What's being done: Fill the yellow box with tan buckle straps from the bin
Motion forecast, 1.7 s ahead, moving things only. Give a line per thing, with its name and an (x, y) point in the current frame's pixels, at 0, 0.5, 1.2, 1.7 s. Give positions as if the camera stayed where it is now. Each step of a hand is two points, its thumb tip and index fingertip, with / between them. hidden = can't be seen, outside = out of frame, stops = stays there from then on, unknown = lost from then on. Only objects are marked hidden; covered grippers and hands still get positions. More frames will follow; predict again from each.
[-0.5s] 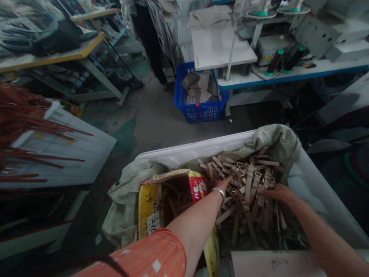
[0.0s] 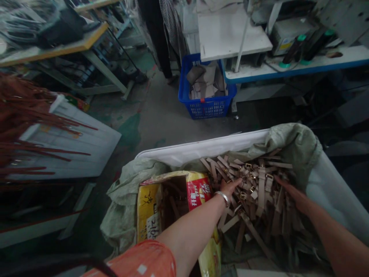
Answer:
large bunch of tan buckle straps: (257, 192) (256, 194) (264, 197) (264, 204)
left hand: (239, 179)/(236, 178) (247, 181)/(245, 182) (268, 200)/(259, 184) (255, 203)/(256, 190)

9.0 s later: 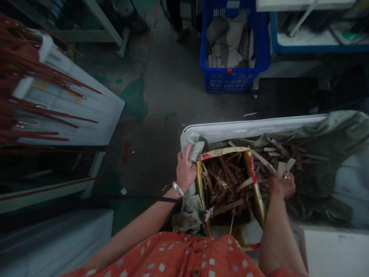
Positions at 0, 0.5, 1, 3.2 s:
handful of tan buckle straps: (280, 169) (269, 186) (227, 189) hidden
left hand: (193, 164)/(191, 146) (195, 164)/(192, 145) (202, 148)/(196, 131) (197, 145)/(197, 129)
right hand: (270, 170)/(287, 174) (260, 184)/(273, 173) (261, 163)/(260, 158) unknown

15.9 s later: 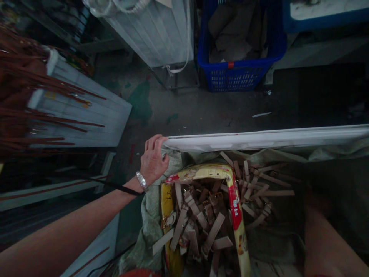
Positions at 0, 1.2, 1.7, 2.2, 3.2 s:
small handful of tan buckle straps: hidden hidden hidden (334, 200) (196, 226)

